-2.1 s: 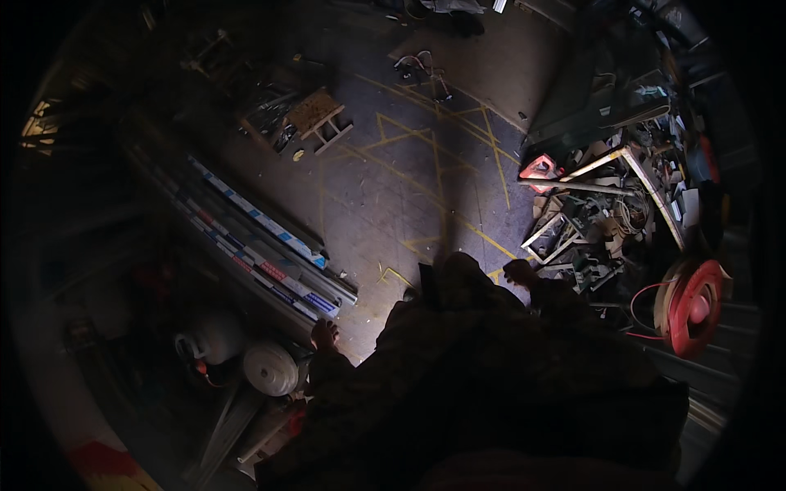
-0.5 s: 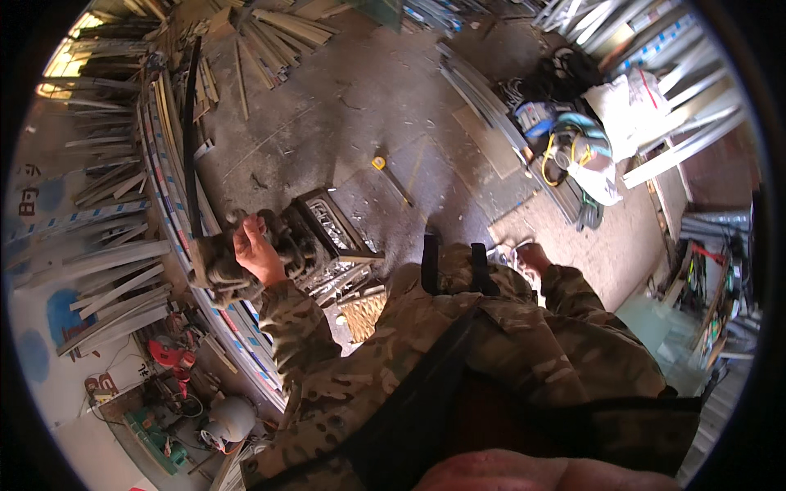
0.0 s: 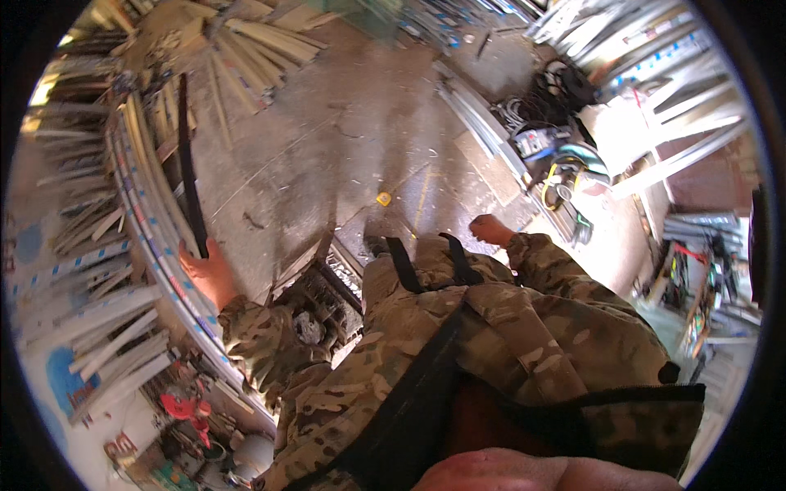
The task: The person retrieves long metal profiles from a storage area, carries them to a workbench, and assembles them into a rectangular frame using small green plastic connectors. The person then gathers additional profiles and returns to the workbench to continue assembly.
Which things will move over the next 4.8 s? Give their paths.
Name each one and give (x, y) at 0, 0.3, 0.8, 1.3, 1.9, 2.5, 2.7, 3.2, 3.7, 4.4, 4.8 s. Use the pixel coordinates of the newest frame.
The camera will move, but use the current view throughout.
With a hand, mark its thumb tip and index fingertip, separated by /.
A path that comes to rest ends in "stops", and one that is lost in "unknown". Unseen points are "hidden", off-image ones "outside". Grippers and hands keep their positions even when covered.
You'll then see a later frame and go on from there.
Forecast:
long aluminum profile: (220, 104) (220, 104) (220, 104) (220, 104) (220, 104) (220, 104) (220, 104) (220, 104) (220, 104) (190, 104) (164, 37)
left hand: (206, 241)/(181, 243) (209, 236)/(192, 233) (191, 254)/(178, 257) (152, 186)/(131, 184) (111, 189)/(101, 195) (141, 139)/(139, 140) (163, 132)/(164, 139) (174, 106)/(174, 112) (204, 101)/(201, 107) (195, 92)/(192, 98) (172, 32)/(169, 34)
right hand: (473, 230)/(475, 235) (462, 239)/(466, 241) (442, 203)/(449, 211) (447, 191)/(446, 187) (282, 63)/(292, 67) (241, 75)/(249, 79) (238, 71)/(245, 72) (205, 74)/(213, 77) (182, 117)/(194, 121) (189, 106)/(203, 105) (197, 99)/(208, 105)

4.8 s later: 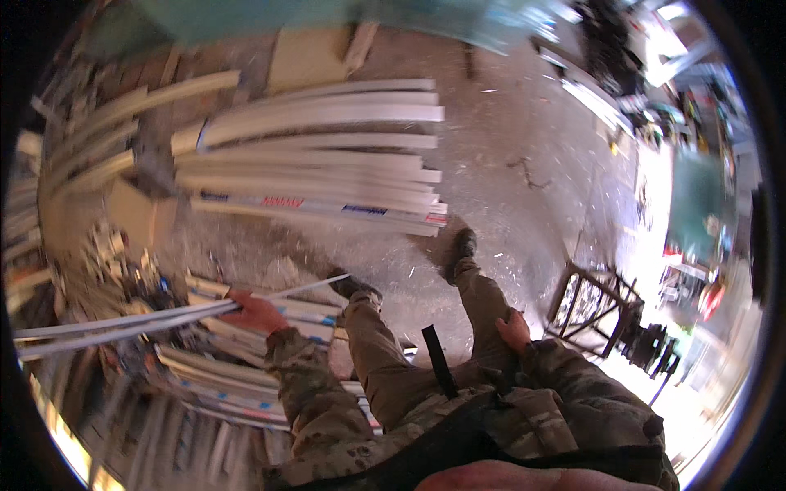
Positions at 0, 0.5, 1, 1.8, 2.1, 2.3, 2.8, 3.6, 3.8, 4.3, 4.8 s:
long aluminum profile: (221, 309) (484, 228) (560, 162) (633, 158) (643, 177) (656, 191) (678, 253) (664, 303) (661, 314) (652, 335) (633, 381)
left hand: (232, 292)/(220, 295) (458, 284)/(440, 271) (553, 191)/(531, 185) (635, 157)/(631, 143) (648, 172)/(644, 160) (661, 187)/(660, 178) (685, 244)/(685, 238) (673, 297)/(674, 293) (670, 310)/(670, 306) (660, 337)/(660, 334) (642, 378)/(641, 376)
right hand: (499, 322)/(508, 309) (532, 297)/(528, 292) (602, 292)/(594, 293) (641, 273)/(635, 274) (672, 273)/(667, 272) (669, 279)/(664, 279) (660, 294)/(657, 293) (655, 344)/(655, 342) (649, 347)/(647, 346) (636, 393)/(636, 391) (628, 401)/(626, 400)

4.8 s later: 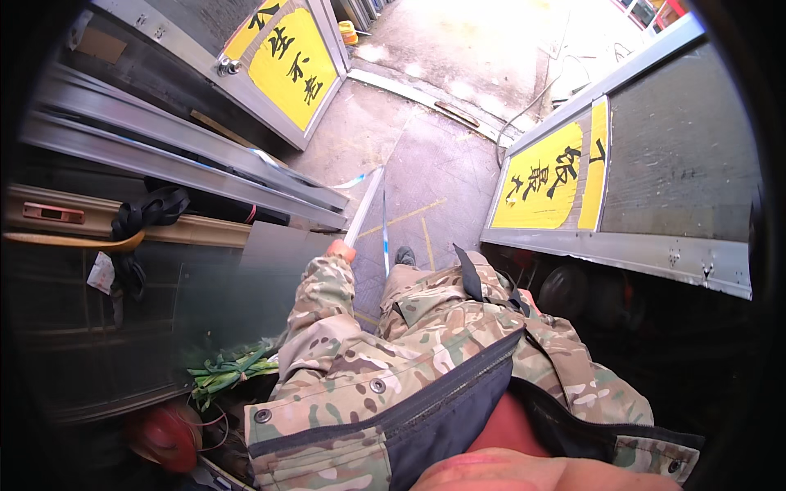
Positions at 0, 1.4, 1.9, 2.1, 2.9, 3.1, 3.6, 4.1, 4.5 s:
long aluminum profile: (361, 215) (475, 16) outside outside outside outside (619, 1) (646, 17) (656, 29)
left hand: (350, 251)/(344, 249) (466, 27)/(461, 27) (527, 2)/(523, 3) outside outside outside outside outside (624, 6)/(623, 7)
right hand: (506, 293)/(507, 292) (592, 95)/(591, 104) (627, 46)/(625, 49) (626, 47)/(625, 51) (629, 14)/(628, 16) (628, 17)/(628, 20) (636, 20)/(637, 24) (649, 25)/(650, 28) (653, 30)/(654, 32)

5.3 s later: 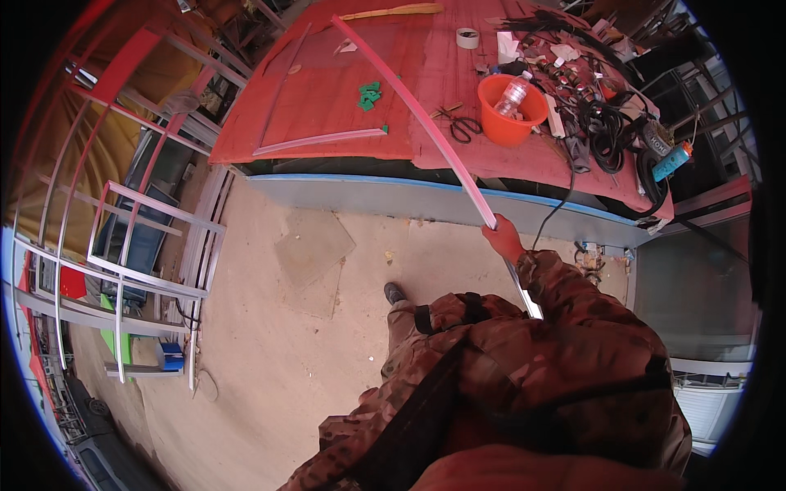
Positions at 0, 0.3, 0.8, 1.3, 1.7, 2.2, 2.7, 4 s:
long aluminum profile: (440, 141) (422, 88) (409, 48) (402, 47) (388, 53) (385, 56) (359, 36) (304, 14)
L-shaped aluminum frame section: (313, 140) (313, 140) (313, 140) (313, 154) (291, 147) (281, 139) (258, 124) (220, 67)
left hand: (374, 388)/(377, 388) (315, 269)/(316, 269) (341, 147)/(345, 167) (341, 152)/(348, 169) (306, 148)/(315, 149) (294, 144)/(304, 135) (274, 127)/(286, 122) (230, 60)/(245, 55)
right hand: (485, 227)/(489, 222) (453, 163)/(460, 163) (417, 82)/(427, 88) (404, 76)/(406, 82) (390, 82)/(386, 88) (389, 106)/(386, 114) (354, 64)/(353, 74) (305, 4)/(297, 15)

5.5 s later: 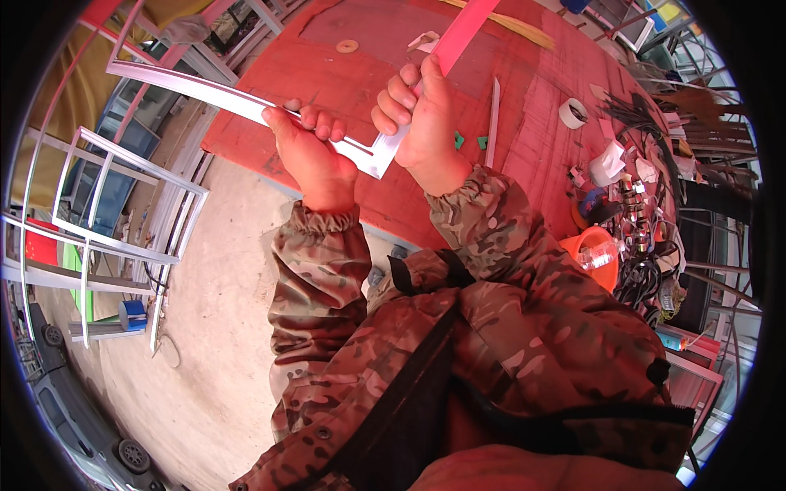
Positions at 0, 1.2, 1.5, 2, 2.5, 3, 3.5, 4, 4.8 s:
long aluminum profile: (452, 44) (480, 123) (443, 47) (384, 85) (400, 116) (369, 145) (366, 123) stops
L-shaped aluminum frame section: (227, 97) (276, 42) outside outside outside (381, 8) (510, 91) stops
short aluminum profile: (494, 123) (494, 123) (494, 123) (494, 123) (477, 139) (472, 135) (364, 137) (340, 147) (366, 87)
green corner connector: hidden hidden hidden hidden hidden hidden (437, 168) (423, 172) (402, 203)
left hand: (267, 109)/(296, 106) (211, 75)/(218, 70) (437, 84)/(473, 114) (436, 130)/(445, 137) (419, 141)/(429, 146) (403, 200)/(409, 205) (376, 191)/(379, 192) (334, 189)/(336, 181) (354, 138)/(373, 137)
right hand: (439, 55)/(413, 81) (676, 173)/(666, 160) (491, 65)/(480, 57) (425, 161)/(448, 144) (463, 194)/(458, 195) (467, 207)/(457, 223) (417, 194)/(422, 196) (420, 179)/(419, 184) (402, 214)/(408, 216)

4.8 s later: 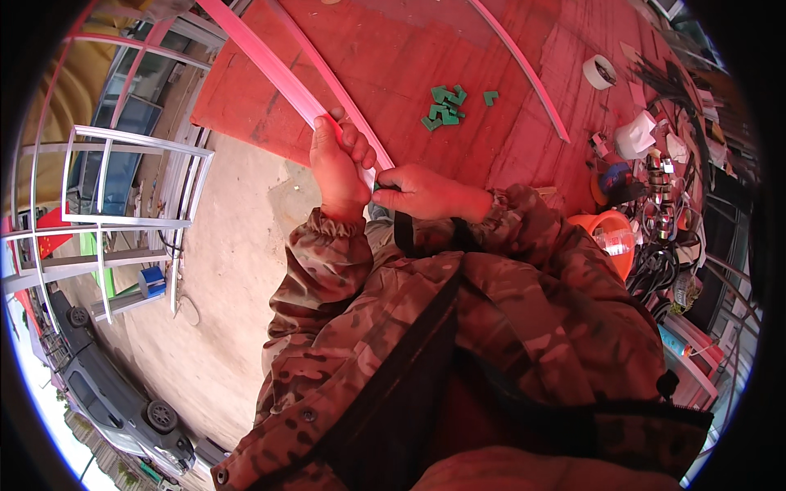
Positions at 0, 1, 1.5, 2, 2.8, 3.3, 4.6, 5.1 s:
L-shaped aluminum frame section: (518, 59) (518, 59) (518, 59) (518, 59) (518, 59) (518, 59) (518, 59) outside
short aluminum profile: (289, 83) (438, 82) (381, 135) (326, 137) (271, 140) (243, 168) (319, 165) (622, 184)
green corner connector: (376, 188) (303, 115) (274, 87) (262, 90) (199, 63) hidden (172, 212) (472, 195)
green corner connector: (490, 97) (490, 97) (490, 97) (487, 107) (360, 222) (322, 251) (494, 145) hidden
left hand: (318, 117)/(342, 112) (385, 168)/(385, 160) (354, 118)/(365, 115) (348, 152)/(358, 142) (299, 143)/(316, 131) (279, 177)/(299, 166) (230, 166)/(245, 155) (405, 190)/(383, 194)
right hand: (375, 199)/(386, 198) (450, 130)/(442, 106) (418, 153)/(411, 140) (490, 114)/(488, 98) (372, 208)/(370, 224) (329, 254)/(341, 252) (460, 210)/(447, 181) (563, 176)/(548, 176)

